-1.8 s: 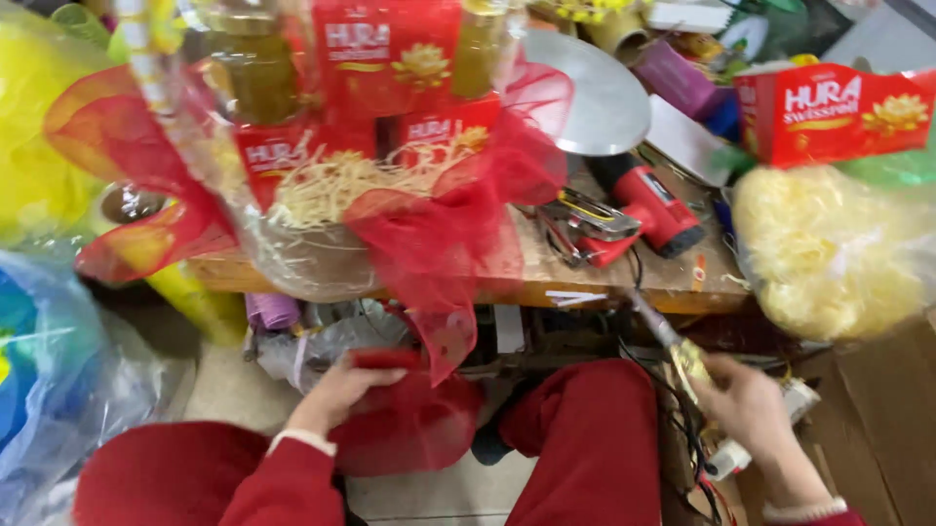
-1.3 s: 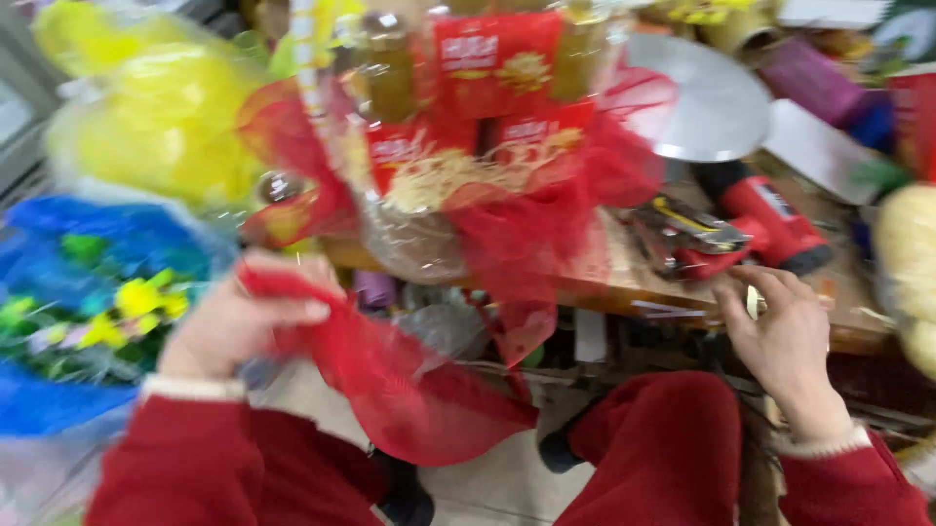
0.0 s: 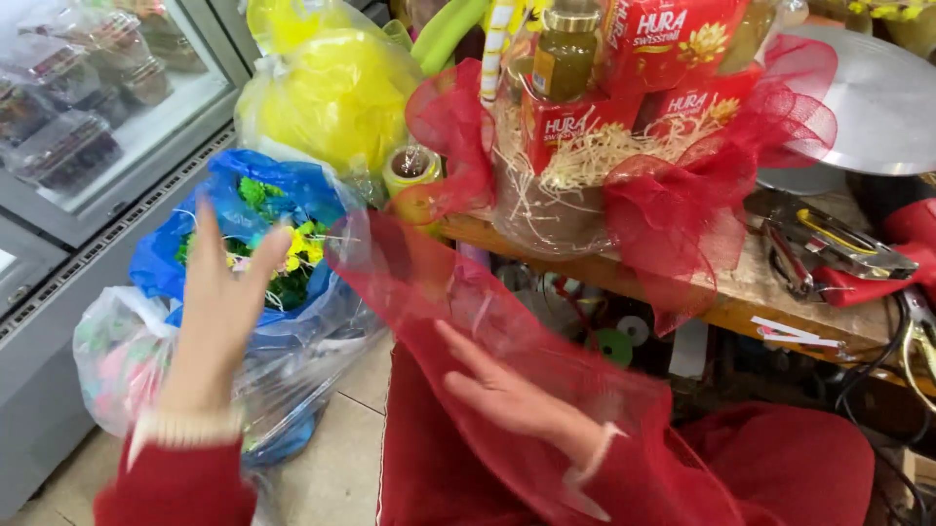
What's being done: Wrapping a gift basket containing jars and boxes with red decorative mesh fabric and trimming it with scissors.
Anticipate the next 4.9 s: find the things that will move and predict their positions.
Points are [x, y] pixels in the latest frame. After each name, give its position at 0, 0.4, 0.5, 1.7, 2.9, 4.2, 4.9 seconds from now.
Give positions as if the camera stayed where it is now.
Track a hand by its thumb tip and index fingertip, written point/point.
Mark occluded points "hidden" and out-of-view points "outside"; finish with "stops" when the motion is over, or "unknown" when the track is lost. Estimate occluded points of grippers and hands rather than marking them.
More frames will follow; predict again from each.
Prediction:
red mesh fabric strip: [483, 343] [460, 357] [458, 354] [406, 364] [392, 358] [487, 335] [540, 290]
left hand: [312, 237]/[247, 215] [428, 351]/[419, 323] [422, 340]/[414, 306] [449, 489]/[427, 419] [416, 449]/[418, 442] [482, 167]/[449, 106] [620, 39]/[537, 24]
right hand: [448, 377]/[440, 326] [513, 344]/[486, 304] [565, 323]/[522, 304] [497, 494]/[466, 425] [468, 448]/[469, 418] [581, 379]/[567, 365] [645, 289]/[643, 293]

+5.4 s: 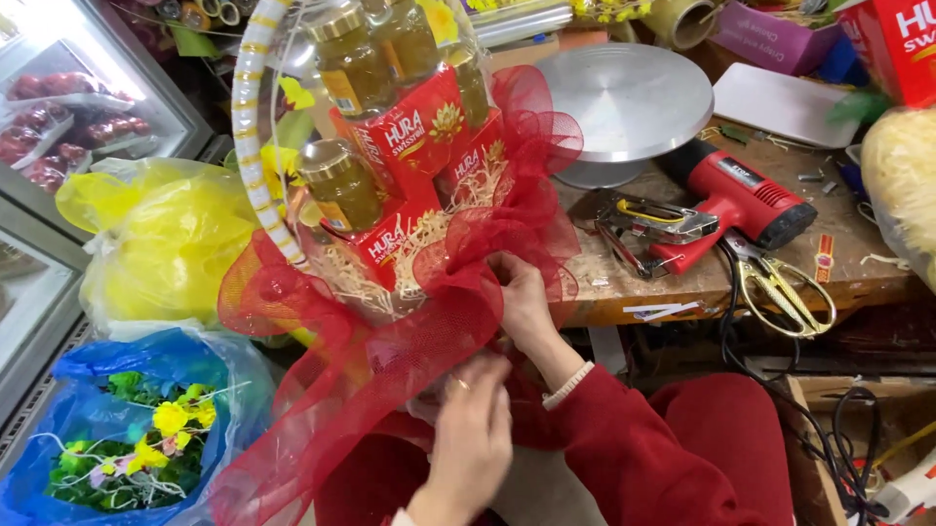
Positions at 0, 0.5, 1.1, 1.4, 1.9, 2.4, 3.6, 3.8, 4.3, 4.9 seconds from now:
red mesh fabric strip: [373, 380] [366, 356] [347, 382] [332, 402] [330, 403] [320, 391] [384, 354] stops
gift basket with jars and boxes: [402, 205] [392, 200] [398, 203] [403, 205] [403, 202] [381, 204] [389, 192] [391, 196] [394, 202] [427, 205]
metal staple gun: [654, 229] [654, 229] [656, 246] [532, 348] [514, 313] [495, 318] [672, 227] stops
round silver turntable: [622, 102] [622, 102] [622, 102] [622, 102] [622, 102] [622, 102] [622, 89] [639, 80] stops
left hand: [500, 394]/[505, 366] [458, 317]/[457, 288] [458, 323]/[459, 297] [458, 320]/[460, 293] [467, 322]/[465, 294] [447, 348]/[449, 315] [184, 251]/[277, 232] [188, 243]/[281, 232] [206, 257]/[297, 238] [295, 491]/[307, 455]
right hand: [469, 276]/[475, 273] [530, 281]/[533, 267] [621, 272]/[639, 238] [535, 384]/[519, 360] [485, 338]/[499, 342] [494, 355]/[506, 348] [651, 118]/[649, 122] [695, 99]/[695, 106] [510, 269]/[508, 237] [505, 499]/[492, 444]

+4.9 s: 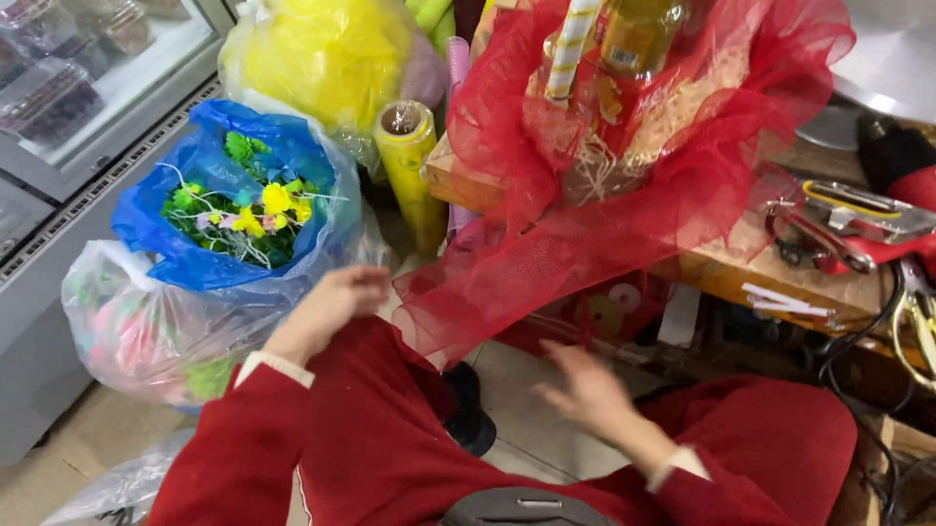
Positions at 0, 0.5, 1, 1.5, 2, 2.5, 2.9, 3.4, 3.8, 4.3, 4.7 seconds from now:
red mesh fabric strip: [541, 263] [522, 262] [531, 227] [543, 257] [552, 318] [527, 335] [486, 261] [495, 249] [476, 238] [494, 240] [489, 242]
left hand: [382, 294]/[395, 271] [426, 336]/[446, 343] [395, 309]/[405, 281] [452, 406]/[461, 352] [441, 389]/[458, 363] [414, 359]/[433, 338] [401, 313]/[410, 308] [471, 332]/[435, 309] [434, 304]/[417, 324] [550, 310]/[486, 240] [517, 272]/[508, 253]
right hand: [543, 387]/[548, 340] [475, 366]/[466, 360] [558, 401]/[567, 431] [429, 430]/[437, 416] [534, 237]/[514, 247] [510, 268]/[473, 247] [649, 260]/[643, 243] [512, 334]/[509, 298] [569, 263]/[607, 185] [578, 256]/[600, 161] [603, 250]/[625, 188]

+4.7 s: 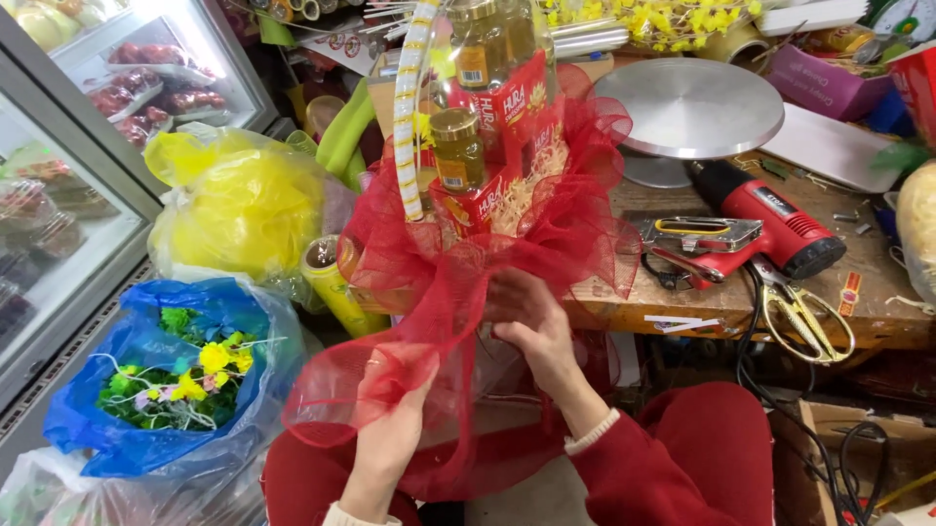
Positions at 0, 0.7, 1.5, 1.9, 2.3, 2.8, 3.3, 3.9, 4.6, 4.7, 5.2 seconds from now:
red mesh fabric strip: [409, 343] [469, 303] [474, 301] [464, 298] [470, 297] [466, 293] [451, 300] [431, 298] [423, 295] [423, 294] [432, 320]
metal staple gun: [699, 243] [699, 243] [699, 243] [699, 243] [694, 239] [584, 336] [523, 298] [647, 322] [742, 271] [720, 291] [662, 316]
left hand: [432, 366]/[420, 350] [474, 293]/[482, 284] [485, 279]/[485, 273] [489, 283]/[486, 281] [489, 280]/[484, 283] [485, 281]/[484, 299] [489, 289]/[476, 288] [460, 314]/[446, 301] [417, 318]/[413, 315] [414, 321]/[412, 322] [410, 348]/[408, 331]
right hand: [493, 327]/[498, 272] [497, 317]/[498, 266] [500, 309]/[493, 264] [578, 310]/[562, 269] [659, 283]/[669, 232] [577, 373]/[585, 335] [507, 323]/[523, 322] [632, 352]/[649, 332] [683, 271]/[740, 261] [661, 246]/[699, 231] [448, 278]/[402, 281]

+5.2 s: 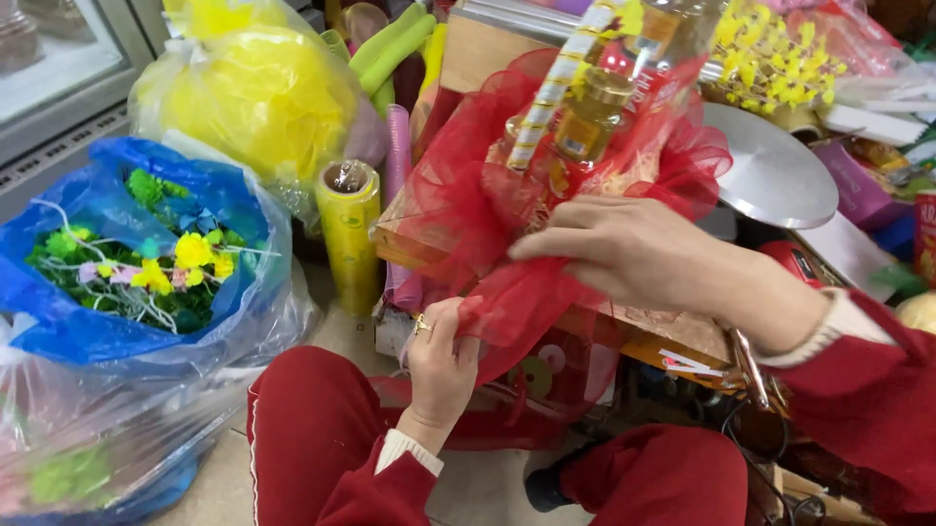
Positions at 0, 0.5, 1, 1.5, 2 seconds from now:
red mesh fabric strip: [519, 300] [504, 294] [539, 291] [541, 270] [547, 252]
left hand: [469, 319]/[477, 300] [461, 318]/[465, 313] [474, 322]/[486, 319] [501, 293]/[516, 280] [532, 272]/[516, 256]
right hand: [566, 263]/[514, 249] [536, 296]/[481, 230] [597, 233]/[556, 247] [597, 194]/[542, 203] [577, 178]/[532, 180]

